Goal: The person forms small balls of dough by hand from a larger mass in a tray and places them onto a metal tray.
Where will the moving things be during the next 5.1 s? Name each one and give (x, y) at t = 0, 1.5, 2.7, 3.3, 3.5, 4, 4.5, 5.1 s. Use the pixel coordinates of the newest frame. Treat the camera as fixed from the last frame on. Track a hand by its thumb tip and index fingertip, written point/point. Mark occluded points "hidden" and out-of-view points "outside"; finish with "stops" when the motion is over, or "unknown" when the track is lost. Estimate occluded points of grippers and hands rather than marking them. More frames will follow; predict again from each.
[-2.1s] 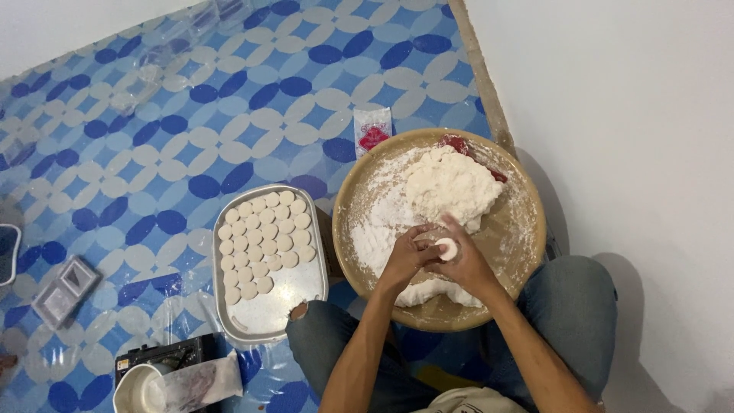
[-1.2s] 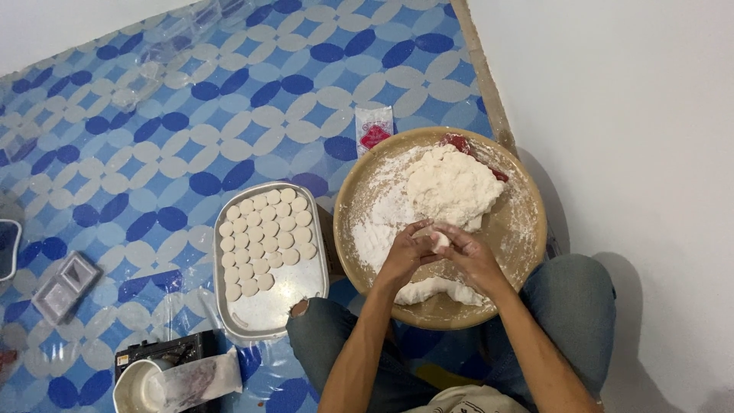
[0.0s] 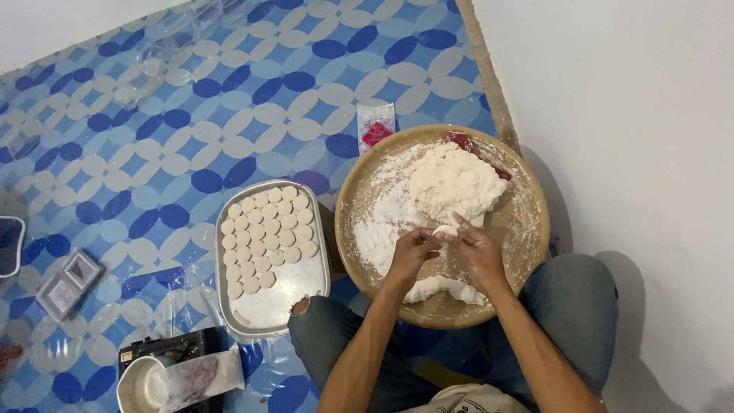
flattened dough disc: (445, 233) (445, 238) (458, 226) (464, 247) (462, 254) (458, 268) (452, 267) (449, 247)
left hand: (443, 234)/(438, 236) (445, 238)/(441, 235) (434, 230)/(441, 231) (404, 215)/(427, 219) (403, 217)/(424, 220) (436, 241)/(429, 231) (443, 263)/(440, 248) (448, 248)/(443, 234)
right hand: (450, 236)/(456, 214) (452, 232)/(453, 227) (466, 223)/(463, 218) (439, 248)/(442, 243) (442, 242)/(443, 239) (465, 254)/(465, 253) (455, 268)/(457, 261) (456, 236)/(458, 224)

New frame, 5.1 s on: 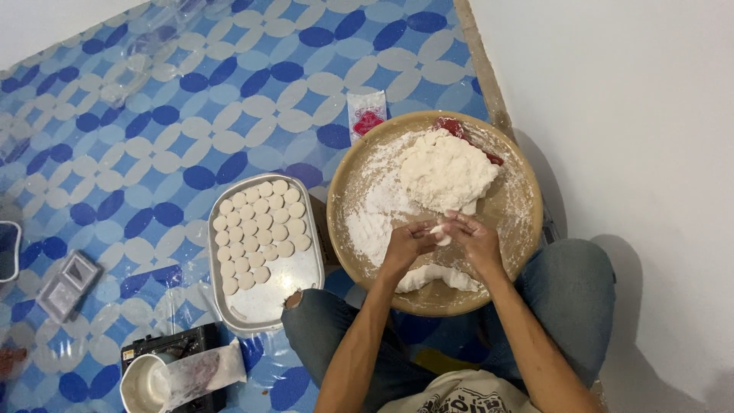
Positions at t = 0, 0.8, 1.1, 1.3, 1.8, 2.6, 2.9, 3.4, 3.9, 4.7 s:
flattened dough disc: (442, 235) (433, 234) (435, 234) (434, 234) (438, 234) (435, 234) (435, 232) (434, 231) (436, 237) (426, 221)
left hand: (441, 236)/(436, 223) (428, 224)/(430, 229) (436, 228)/(437, 230) (439, 230)/(436, 221) (440, 236)/(431, 218) (437, 234)/(428, 217) (437, 234)/(428, 215) (433, 227)/(430, 220) (435, 229)/(434, 227) (424, 222)/(415, 208)
right hand: (448, 224)/(450, 212) (431, 241)/(431, 218) (422, 252)/(433, 224) (421, 255)/(431, 216) (422, 254)/(433, 220) (424, 252)/(431, 220) (423, 253)/(434, 218) (425, 245)/(432, 217) (438, 227)/(435, 222) (430, 235)/(433, 209)

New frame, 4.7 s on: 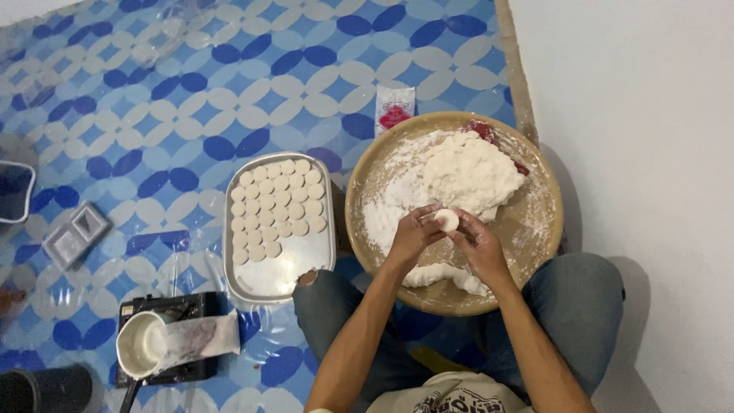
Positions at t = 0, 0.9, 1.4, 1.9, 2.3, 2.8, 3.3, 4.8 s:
flattened dough disc: (446, 220) (364, 188) (296, 261) (289, 252) (283, 250) (305, 257) stops
left hand: (445, 220)/(436, 206) (361, 192)/(356, 184) (295, 264)/(288, 261) (295, 261)/(279, 255) (287, 258)/(276, 252) (389, 264)/(374, 236) (478, 290)/(482, 264) (467, 251)/(474, 256)
right hand: (450, 234)/(455, 209) (380, 196)/(382, 175) (305, 256)/(304, 247) (298, 253)/(295, 239) (342, 253)/(341, 241) (479, 300)/(483, 280) (486, 278)/(485, 269) (499, 260)/(510, 240)

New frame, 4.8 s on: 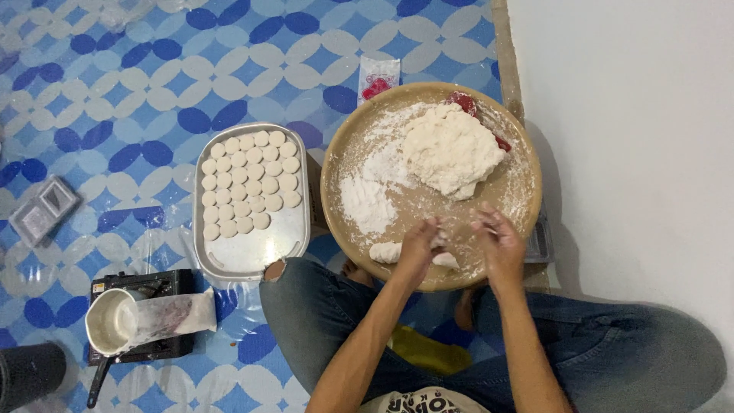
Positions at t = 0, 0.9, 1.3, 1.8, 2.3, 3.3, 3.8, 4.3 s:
small dough ball: hidden (459, 246) (461, 254) (434, 236) (427, 236) (419, 248) (413, 256) hidden
left hand: (437, 218)/(444, 224) (439, 252)/(448, 236) (446, 250)/(446, 246) (414, 203)/(450, 213) (418, 201)/(441, 204) (372, 203)/(448, 185) (368, 208)/(431, 180) (393, 218)/(457, 212)
right hand: (467, 226)/(480, 206) (452, 247)/(457, 238) (461, 253)/(467, 248) (443, 244)/(441, 228) (460, 222)/(450, 202) (429, 216)/(432, 169) (411, 274)/(392, 197) (379, 249)/(386, 188)

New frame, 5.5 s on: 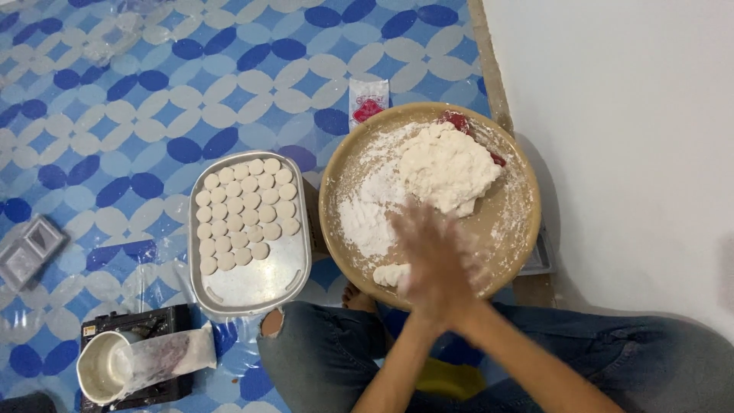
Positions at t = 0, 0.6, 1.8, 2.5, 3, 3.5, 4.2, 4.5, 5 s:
left hand: (377, 242)/(435, 223) (369, 240)/(429, 219) (358, 246)/(408, 207) (397, 243)/(456, 232) (400, 249)/(395, 224) (382, 244)/(404, 225) (392, 280)/(407, 212) (371, 239)/(436, 218) (391, 240)/(445, 222)
right hand: (402, 281)/(392, 215) (408, 273)/(407, 242) (424, 245)/(427, 194) (414, 258)/(402, 214) (440, 256)/(420, 211) (421, 264)/(412, 217) (388, 306)/(384, 242) (419, 276)/(401, 211) (403, 252)/(401, 198)

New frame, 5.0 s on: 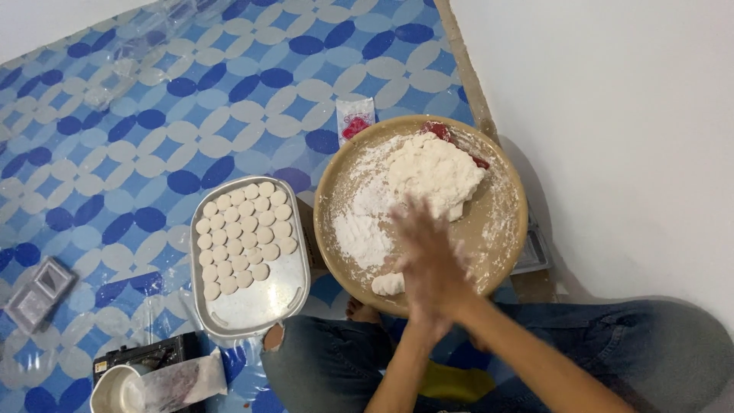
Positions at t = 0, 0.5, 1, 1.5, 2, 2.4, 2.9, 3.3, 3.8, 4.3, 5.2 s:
small dough ball: hidden hidden hidden hidden hidden hidden (413, 285) (422, 315) (444, 306) (469, 297) (453, 250)
left hand: (384, 248)/(435, 226) (371, 253)/(420, 231) (390, 249)/(432, 229) (362, 247)/(411, 237) (356, 258)/(405, 227) (355, 263)/(403, 226) (364, 255)/(417, 229) (367, 272)/(381, 239) (402, 309)/(394, 252) (440, 269)/(491, 259) (395, 250)/(410, 243)
right hand: (395, 258)/(390, 207) (382, 288)/(371, 238) (376, 324)/(356, 254) (386, 307)/(377, 246) (396, 301)/(388, 253) (402, 336)/(391, 272) (420, 287)/(405, 238) (419, 313)/(403, 261) (417, 323)/(406, 262) (484, 258)/(463, 211) (443, 261)/(452, 239)

